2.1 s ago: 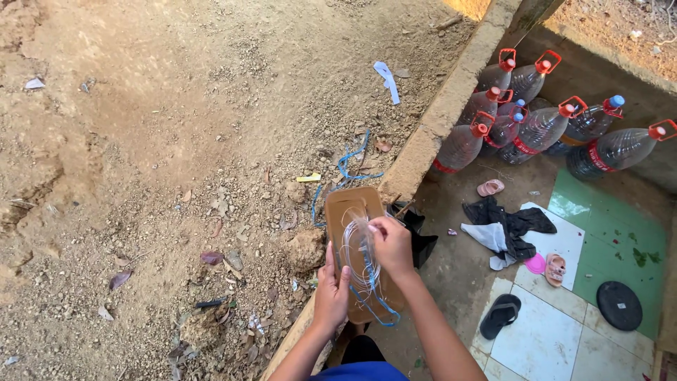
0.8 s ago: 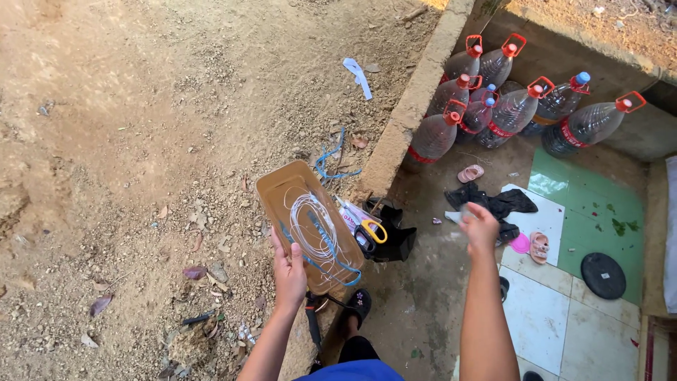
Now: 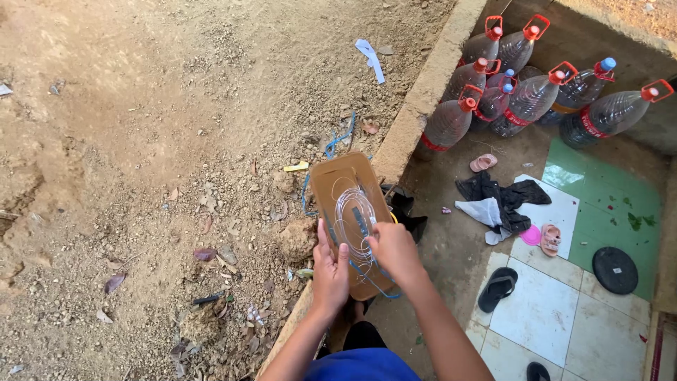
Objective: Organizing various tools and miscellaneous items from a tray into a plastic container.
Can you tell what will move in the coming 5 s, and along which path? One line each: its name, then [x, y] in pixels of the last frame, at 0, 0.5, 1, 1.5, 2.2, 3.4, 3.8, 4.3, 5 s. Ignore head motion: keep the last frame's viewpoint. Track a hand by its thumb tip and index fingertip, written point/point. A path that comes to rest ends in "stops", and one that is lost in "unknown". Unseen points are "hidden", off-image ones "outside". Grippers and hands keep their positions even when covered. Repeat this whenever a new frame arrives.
brown plastic container: [354, 225] [342, 227] [340, 227] [357, 234] [361, 235] [344, 227] [340, 227] [347, 227] [356, 232]
coil of white wire: [355, 222] [345, 224] [340, 226] [355, 231] [355, 226] [346, 227] [344, 218] [337, 221] [349, 230]
blue plastic string: [362, 225] [356, 248] [433, 205] hidden hidden hidden hidden hidden hidden
small thin stick: hidden hidden hidden [359, 193] [365, 194] [431, 223] hidden hidden hidden
left hand: [345, 246]/[318, 221] [335, 247]/[310, 224] [325, 245]/[300, 223] [342, 254]/[318, 228] [354, 256]/[331, 228] [330, 245]/[306, 222] [338, 249]/[310, 225] [344, 249]/[316, 225] [353, 253]/[324, 227]
right hand: [365, 239]/[372, 232] [374, 275]/[376, 262] [455, 227]/[457, 223] [390, 214]/[392, 208] [366, 212]/[373, 210] [448, 197]/[468, 179] [355, 239]/[367, 216] [357, 223]/[364, 207] [364, 201]/[382, 186]

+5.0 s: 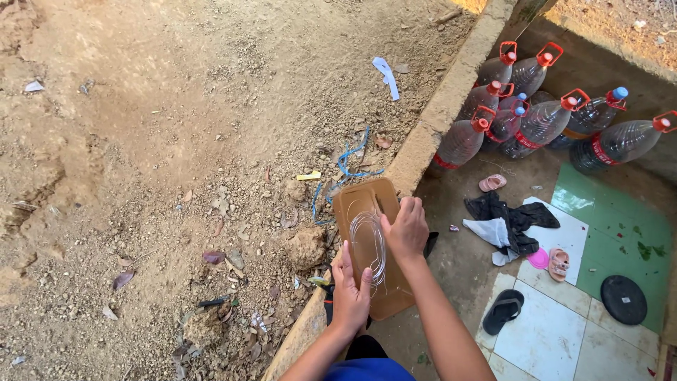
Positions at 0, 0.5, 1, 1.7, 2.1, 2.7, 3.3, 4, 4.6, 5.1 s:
brown plastic container: [374, 248] [375, 249] [384, 255] [387, 256] [355, 242] [357, 240] [353, 243] [312, 234] [318, 231] [328, 237]
coil of white wire: [367, 246] [368, 247] [374, 259] [377, 257] [352, 241] [367, 230] [350, 237] [308, 237] [314, 232] [319, 235]
yellow and black scissors: [399, 231] [399, 231] [399, 231] [399, 231] [399, 231] [399, 231] [399, 231] [387, 227] [386, 224] [340, 235]
left hand: [370, 269]/[342, 241] [366, 268]/[341, 241] [369, 270]/[346, 242] [370, 270]/[350, 243] [350, 262]/[326, 238] [344, 259]/[319, 237] [345, 261]/[319, 238] [300, 253]/[273, 236] [308, 249]/[282, 232] [320, 255]/[295, 236]
right hand: [382, 217]/[402, 204] [396, 202]/[401, 199] [377, 203]/[378, 195] [393, 218]/[416, 195] [365, 239]/[383, 216] [380, 229]/[386, 227] [361, 238]/[366, 234] [394, 235]/[400, 228] [386, 236]/[396, 227] [346, 256]/[352, 244]

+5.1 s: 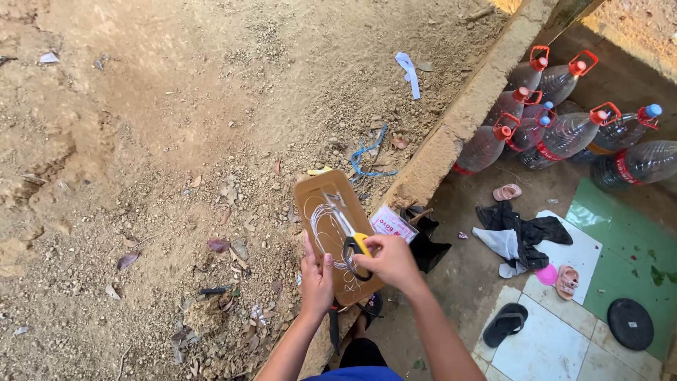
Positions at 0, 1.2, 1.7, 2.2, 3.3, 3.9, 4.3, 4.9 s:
brown plastic container: [337, 237] [284, 277] [274, 288] [306, 272] [318, 259] [320, 258] [318, 255] [337, 256]
coil of white wire: [329, 235] [274, 279] [264, 289] [295, 268] [300, 251] [301, 251] hidden hidden
yellow and black scissors: [351, 238] [289, 289] [279, 301] [310, 285] [329, 267] [331, 268] [332, 263] [341, 282]
black pruning shears: [335, 321] [337, 337] [349, 318] [324, 321] [315, 268] [314, 263] [309, 260] [325, 251]
black cylindrical bottle: [374, 247] [374, 247] [374, 247] [374, 247] [369, 252] [373, 251] [374, 237] [323, 242]
left hand: [328, 255]/[303, 234] [271, 301]/[243, 283] [262, 313]/[232, 297] [296, 296]/[266, 275] [305, 278]/[283, 258] [310, 285]/[282, 258] [311, 286]/[283, 255] [325, 276]/[303, 254]
right hand: [355, 259]/[362, 247] [331, 333]/[359, 299] [349, 305]/[363, 295] [337, 289]/[339, 268] [374, 266]/[383, 253] [371, 271]/[384, 267] [370, 260]/[382, 252] [329, 265]/[335, 258]

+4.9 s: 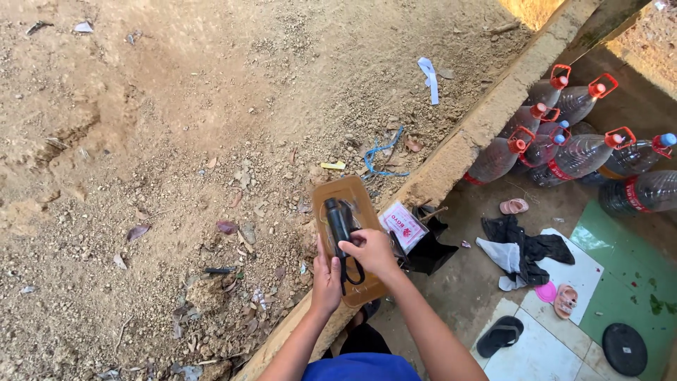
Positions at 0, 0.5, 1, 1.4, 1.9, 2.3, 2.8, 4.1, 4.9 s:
brown plastic container: [350, 240] [346, 242] [345, 235] [345, 232] [337, 240] [341, 240] [347, 238] [327, 237] [328, 238]
yellow and black scissors: [352, 265] [352, 258] [353, 253] [352, 251] [347, 253] [350, 255] [355, 254] [338, 253] [339, 254]
black pruning shears: [348, 222] [347, 234] [345, 231] [344, 229] [335, 239] [339, 241] [344, 234] [325, 235] [326, 237]
black cylindrical bottle: [337, 225] [325, 231] [327, 225] [327, 224] [318, 230] [321, 229] [329, 226] [308, 227] [308, 228]
black-handled knife: [397, 243] [397, 243] [397, 243] [397, 243] [397, 243] [401, 230] [361, 226] [339, 224] [346, 236]
white marker pen: [376, 246] [376, 246] [376, 246] [376, 246] [376, 246] [376, 246] hidden [385, 243] [339, 217]
left hand: [337, 257]/[317, 235] [332, 258]/[313, 237] [334, 253]/[315, 232] [332, 251]/[315, 230] [320, 254]/[304, 233] [323, 255]/[308, 234] [331, 253]/[314, 231] [311, 253]/[295, 232] [312, 252]/[296, 232]
right hand: [342, 247]/[348, 243] [371, 257]/[372, 255] [362, 251]/[366, 249] [357, 255]/[366, 241] [395, 252]/[404, 246] [401, 247]/[404, 243] [370, 252]/[370, 246] [389, 261]/[390, 264] [401, 254]/[410, 252]

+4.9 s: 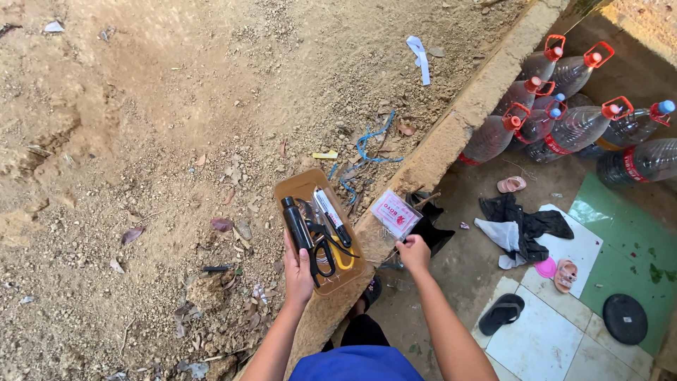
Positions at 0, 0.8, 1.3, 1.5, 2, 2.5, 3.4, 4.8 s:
brown plastic container: [319, 232] [315, 232] [327, 232] [334, 234] [331, 228] [335, 226] [337, 227] [343, 231]
yellow and black scissors: [332, 248] [326, 248] [334, 251] [339, 256] [333, 251] [341, 248] [345, 250] [349, 255]
black pruning shears: [317, 231] [313, 229] [323, 230] [328, 232] [328, 226] [333, 222] [335, 224] [340, 227]
black cylindrical bottle: [296, 224] [293, 225] [303, 222] [311, 221] [309, 218] [315, 216] [318, 217] [322, 220]
black-handled knife: [337, 229] [334, 229] [344, 229] [350, 234] [350, 228] [350, 219] hidden hidden
white marker pen: [329, 210] [325, 209] [336, 208] [344, 211] [341, 205] [347, 204] [348, 205] [354, 207]
thin bent wire piece: [385, 258] [402, 250] [354, 252] [354, 270] [343, 236] [343, 234] stops
left hand: [304, 248]/[286, 228] [299, 248]/[281, 229] [306, 247]/[288, 226] [312, 248]/[298, 225] [315, 244]/[297, 222] [321, 243]/[301, 220] [325, 243]/[305, 221] [326, 247]/[308, 224]
right hand: [397, 241]/[406, 239] [411, 243]/[408, 248] [380, 236]/[380, 232] [364, 230]/[362, 226] [344, 252]/[375, 209] [343, 259]/[374, 209] [355, 239]/[363, 225] [357, 236]/[356, 228]

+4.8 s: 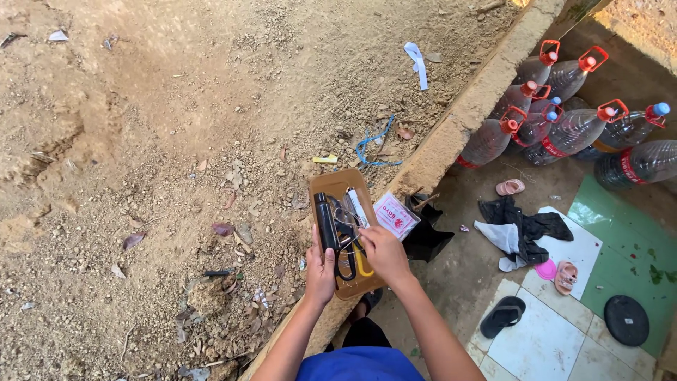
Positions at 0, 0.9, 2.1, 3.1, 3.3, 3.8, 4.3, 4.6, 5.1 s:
brown plastic container: [347, 233] [331, 247] [350, 273] outside outside outside outside [325, 332] [365, 259]
yellow and black scissors: [353, 256] [337, 267] [360, 301] outside outside outside outside [322, 371] [359, 292]
black pruning shears: [344, 229] [327, 242] hidden hidden hidden hidden hidden hidden hidden
black cylindrical bottle: [326, 221] [310, 237] [328, 263] outside outside outside outside [308, 314] [349, 240]
white marker pen: [358, 208] [340, 224] hidden hidden hidden hidden hidden hidden hidden
thin bent wire piece: [350, 233] [332, 246] hidden hidden hidden hidden hidden hidden hidden
pink and white Koyo packet: [395, 216] [387, 222] [362, 262] outside outside outside outside [334, 340] [372, 259]
clear plastic lid: hidden hidden hidden outside outside outside outside outside [304, 311]
left hand: [330, 248]/[312, 226] [313, 261]/[298, 240] [333, 289]/[314, 266] outside outside outside outside outside/[207, 369] [278, 336]/[304, 287]
right hand: [361, 237]/[360, 230] [399, 231]/[403, 233] [388, 272]/[396, 250] [376, 380]/[370, 356] outside outside outside [347, 361]/[345, 329] [380, 283]/[384, 253]

